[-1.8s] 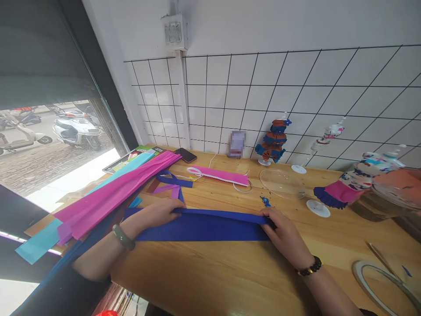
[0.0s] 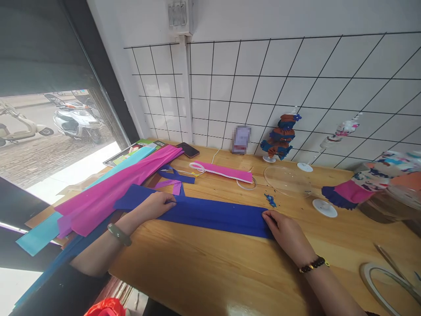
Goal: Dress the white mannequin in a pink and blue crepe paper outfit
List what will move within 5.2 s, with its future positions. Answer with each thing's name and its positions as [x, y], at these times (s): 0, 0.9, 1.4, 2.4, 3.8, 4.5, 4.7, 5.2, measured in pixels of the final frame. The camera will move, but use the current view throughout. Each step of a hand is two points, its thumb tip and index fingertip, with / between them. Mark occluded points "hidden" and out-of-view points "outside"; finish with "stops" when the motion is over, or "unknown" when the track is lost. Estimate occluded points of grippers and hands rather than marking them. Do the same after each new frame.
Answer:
left hand: [175, 203]/[174, 207] [177, 203]/[173, 206] [178, 203]/[175, 205] [151, 205]/[157, 200] [138, 198]/[138, 193] [213, 245]/[210, 213] [190, 234]/[188, 207] [153, 220]/[153, 199]
right hand: [264, 215]/[261, 219] [270, 215]/[268, 205] [268, 217]/[265, 207] [227, 242]/[224, 221] [230, 239]/[225, 222] stops

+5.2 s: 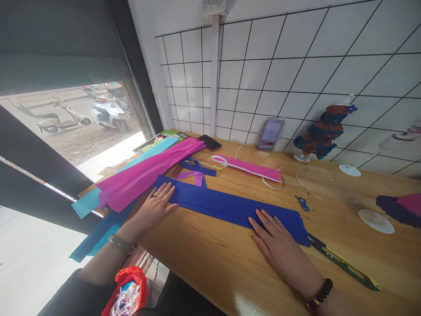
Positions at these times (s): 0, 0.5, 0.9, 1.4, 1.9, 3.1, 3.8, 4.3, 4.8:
dark blue crepe paper sheet: [225, 208] [221, 206] [220, 206] [224, 207] [221, 205] [214, 203] stops
yellow and black utility knife: [343, 263] [343, 263] [343, 263] [343, 263] [361, 261] [378, 227] [364, 228] [364, 229] [361, 228]
left hand: [177, 206]/[177, 187] [174, 205]/[174, 186] [175, 204]/[174, 187] [175, 205]/[173, 186] [175, 204]/[172, 186] [281, 217]/[274, 216] stops
right hand: [254, 238]/[248, 220] [273, 248]/[279, 224] [285, 254]/[293, 233] [298, 261]/[301, 240] [355, 276]/[337, 252] [327, 241]/[315, 231] [316, 243]/[305, 231] stops

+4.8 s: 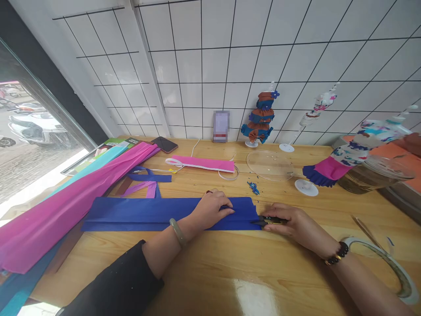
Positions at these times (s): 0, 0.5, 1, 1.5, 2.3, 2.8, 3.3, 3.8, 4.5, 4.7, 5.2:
yellow and black utility knife: [274, 220] [273, 220] [273, 220] [269, 221] [264, 220] [266, 220] [265, 221] [261, 222] stops
left hand: [235, 212]/[232, 210] [230, 209]/[240, 210] stops
right hand: [265, 227]/[258, 218] [265, 227]/[258, 219] [265, 227]/[259, 220] [263, 227]/[257, 220] [259, 227]/[254, 220] [258, 226]/[263, 223] [258, 226]/[264, 225] [256, 227]/[263, 225] stops

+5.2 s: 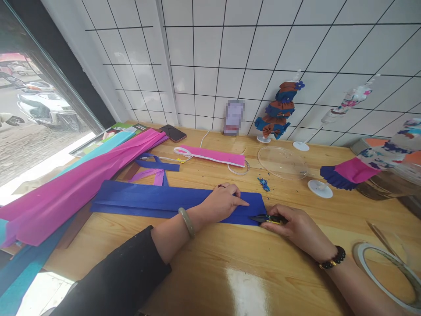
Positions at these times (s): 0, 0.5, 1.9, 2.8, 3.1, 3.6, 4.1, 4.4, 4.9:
yellow and black utility knife: [274, 219] [273, 219] [267, 218] [266, 217] [263, 218] [264, 217] [262, 217] [263, 217] [259, 217]
right hand: [263, 224]/[269, 221] [263, 223]/[269, 222] [258, 222]/[262, 220] [257, 222]/[262, 219] [255, 223]/[260, 220] [256, 222]/[260, 220] [253, 221]/[259, 220] [254, 222]/[260, 220] [250, 221]/[257, 220]

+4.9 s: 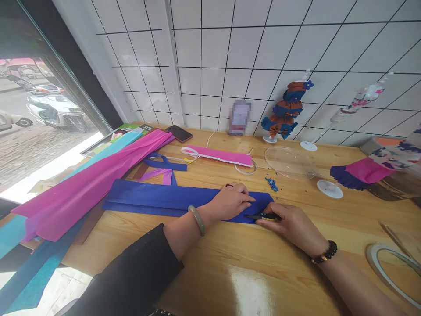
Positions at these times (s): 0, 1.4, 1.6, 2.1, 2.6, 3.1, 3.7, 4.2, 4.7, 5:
dark blue crepe paper sheet: [192, 199] [192, 199] [192, 199] [191, 198] [186, 195] stops
yellow and black utility knife: [268, 217] [264, 215] [262, 216] [262, 216] [261, 216] [256, 215] [253, 216] [252, 215] [251, 216] [246, 215]
left hand: [250, 205]/[255, 203] [251, 205]/[256, 203] [251, 205]/[256, 203] [245, 200]/[254, 201] [224, 211]/[234, 210] [224, 212]/[233, 209] [223, 211]/[236, 199] [222, 206]/[237, 193] stops
right hand: [259, 220]/[266, 219] [255, 220]/[262, 219] [253, 219]/[260, 218] [252, 219]/[259, 218] [252, 219]/[259, 218] [247, 219]/[253, 217] [244, 219]/[251, 217] [243, 220]/[250, 217] [241, 219]/[248, 219] [237, 219]/[244, 217]

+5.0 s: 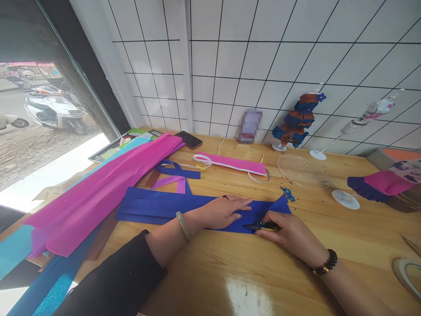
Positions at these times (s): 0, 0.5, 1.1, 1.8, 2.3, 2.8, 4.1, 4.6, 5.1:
dark blue crepe paper sheet: [201, 204] [200, 204] [199, 204] [199, 204] [199, 204] [199, 204] [219, 213] stops
yellow and black utility knife: [267, 226] [266, 226] [262, 226] [258, 225] [254, 225] [251, 225] [248, 225] [246, 224] [242, 224]
left hand: [241, 217]/[256, 201] [241, 216]/[256, 201] [240, 213]/[256, 202] [240, 212]/[256, 204] [241, 211]/[256, 204] [242, 210]/[256, 203] [215, 224]/[222, 215] [215, 221]/[221, 215] [214, 219]/[220, 215]
right hand: [258, 231]/[264, 229] [257, 231]/[263, 229] [253, 230]/[260, 230] [248, 230]/[256, 228] [244, 229]/[251, 227] [241, 229]/[247, 226] [238, 229]/[245, 226] [236, 228]/[243, 226] [233, 229]/[239, 225]

